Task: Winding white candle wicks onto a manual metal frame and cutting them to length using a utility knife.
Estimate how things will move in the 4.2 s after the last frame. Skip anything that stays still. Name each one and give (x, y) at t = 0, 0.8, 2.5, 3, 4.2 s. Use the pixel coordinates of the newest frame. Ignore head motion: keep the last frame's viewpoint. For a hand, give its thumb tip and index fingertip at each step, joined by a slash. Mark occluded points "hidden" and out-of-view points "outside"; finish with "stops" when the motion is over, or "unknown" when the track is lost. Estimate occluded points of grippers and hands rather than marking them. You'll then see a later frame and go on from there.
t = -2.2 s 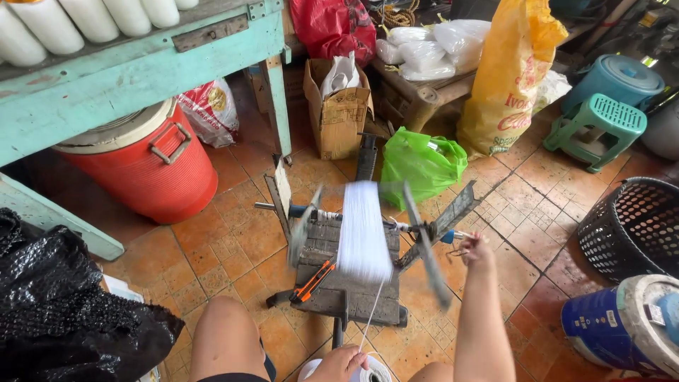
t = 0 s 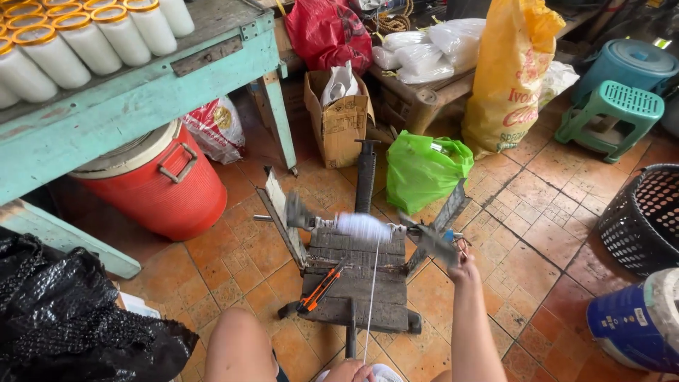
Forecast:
bundle of white candle wick: (363, 227) (357, 219) (360, 229) (363, 212) (360, 232)
right hand: (470, 252)/(469, 247) (499, 216)/(488, 218) (511, 261)/(493, 262) (483, 192)/(483, 204) (483, 239)/(485, 236)

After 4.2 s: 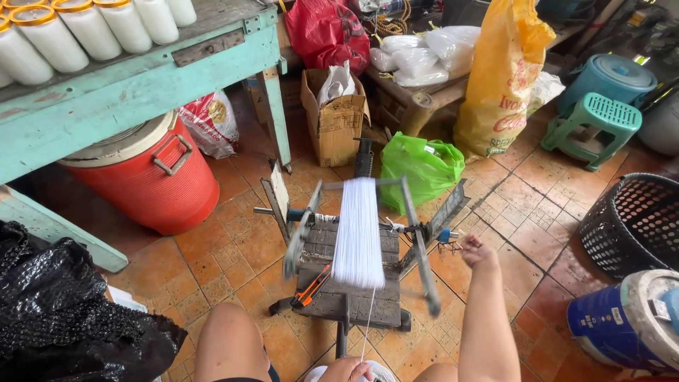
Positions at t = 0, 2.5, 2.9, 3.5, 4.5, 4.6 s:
metal winding frame: (361, 231) (369, 214) (365, 223) stops
bundle of white candle wick: (359, 233) hidden hidden (357, 233) (367, 211) (364, 213)
right hand: (476, 244)/(479, 241) (501, 169)/(488, 182) (459, 185)/(453, 195) (495, 257)/(499, 256) (476, 284)/(465, 275) (471, 290)/(461, 281)

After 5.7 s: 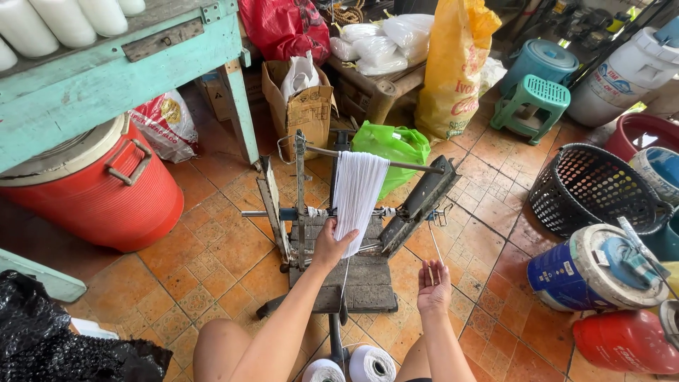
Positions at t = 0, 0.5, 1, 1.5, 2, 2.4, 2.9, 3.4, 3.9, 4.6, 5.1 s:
bundle of white candle wick: (356, 202) (354, 208) (353, 222) (351, 219) (352, 214) (350, 212) (350, 209) (352, 212) (351, 211) (343, 219) (354, 211)
orange and black utility knife: (308, 282) (308, 282) (308, 282) (308, 282) (308, 282) (308, 282) (308, 279) (307, 278) (341, 232) (328, 239) (334, 222)
left hand: (360, 233)/(344, 225) (363, 234)/(356, 229) (352, 236)/(352, 236) (350, 237)/(354, 246) (348, 267)/(342, 247) (300, 311)/(313, 287) (312, 308)/(302, 320) (321, 289)/(321, 291) (349, 245)/(339, 243) (330, 253)/(326, 239) (338, 231)/(335, 220)
right hand: (447, 266)/(440, 262) (360, 229)/(361, 222) (365, 220)/(366, 218) (346, 220)/(348, 223) (346, 218)/(335, 222) (343, 223)/(337, 227) (343, 220)/(340, 226) (347, 225)/(348, 232) (353, 230)/(353, 230) (338, 235)/(333, 236) (348, 224)/(346, 224)

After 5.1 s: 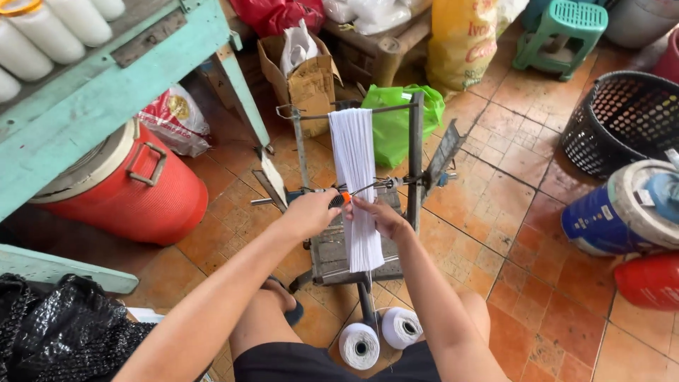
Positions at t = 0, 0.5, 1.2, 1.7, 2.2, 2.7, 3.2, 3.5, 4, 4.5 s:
orange and black utility knife: (337, 201) (348, 194) (338, 196) (330, 200) (324, 202) (323, 206) (321, 206) (319, 204) (315, 209) (307, 212)
left hand: (340, 210)/(337, 199) (349, 205)/(344, 193) (339, 205)/(341, 201) (343, 206)/(344, 205) (333, 207)/(335, 204) (337, 211)/(336, 205) (327, 214)/(329, 207) (324, 208)/(328, 206) (324, 215)/(327, 211) (317, 212)/(320, 210)
right hand: (353, 201)/(352, 200) (352, 203)/(352, 206) (363, 195)/(355, 208) (360, 204)/(357, 213) (359, 203)/(356, 213) (356, 208)/(352, 218) (353, 208)/(348, 216) (354, 211)/(349, 218) (351, 217)/(356, 221) (351, 215)/(351, 218)

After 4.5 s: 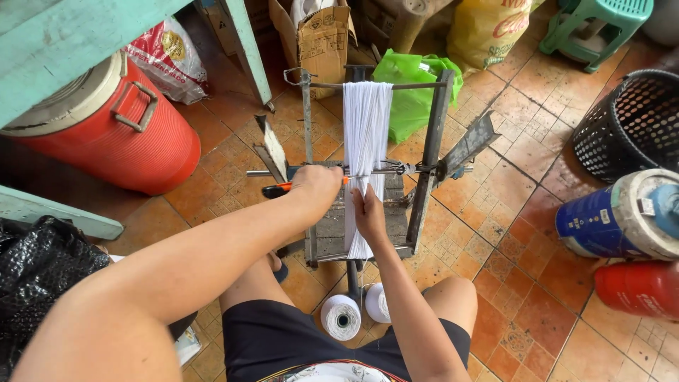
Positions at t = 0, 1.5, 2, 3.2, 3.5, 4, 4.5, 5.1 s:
bundle of white candle wick: (364, 168) (365, 169) (368, 173) stops
left hand: (322, 185)/(325, 182) (323, 190)/(331, 182) (327, 192)/(335, 183) (312, 193)/(320, 188) (319, 195)/(329, 189) (330, 192)/(339, 186) (318, 196)/(326, 188) (331, 196)/(339, 189)
right hand: (356, 191)/(355, 194) (356, 191)/(348, 197) (359, 197)/(353, 203) (353, 200)/(351, 201) (358, 203)/(355, 204) (361, 206)/(358, 207) (363, 205)/(357, 209) (366, 207)/(360, 214)

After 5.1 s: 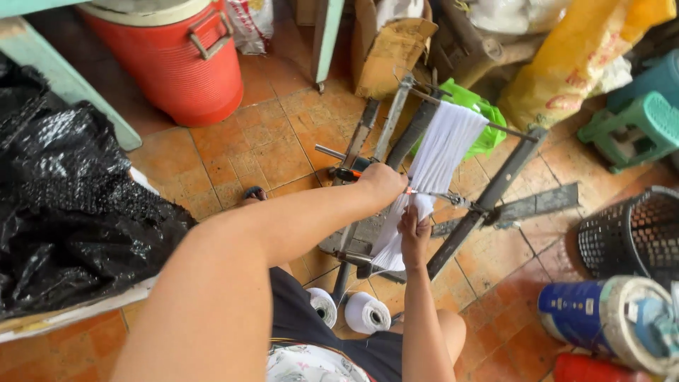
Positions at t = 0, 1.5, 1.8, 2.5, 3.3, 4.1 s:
bundle of white candle wick: (428, 183) (427, 182) (429, 183) (426, 184) (420, 187) (420, 214)
orange and black utility knife: (380, 181) (361, 182) (361, 178) (361, 186) (349, 186) (372, 195)
left hand: (385, 187)/(394, 183) (369, 181)/(376, 182) (376, 182)/(378, 183) (368, 185)/(379, 182) (355, 191)/(362, 187) (379, 201)/(376, 197)
right hand: (413, 210)/(404, 214) (406, 210)/(401, 211) (405, 213)/(401, 212) (398, 237)/(393, 239) (391, 244)/(388, 243) (428, 299)/(420, 323)

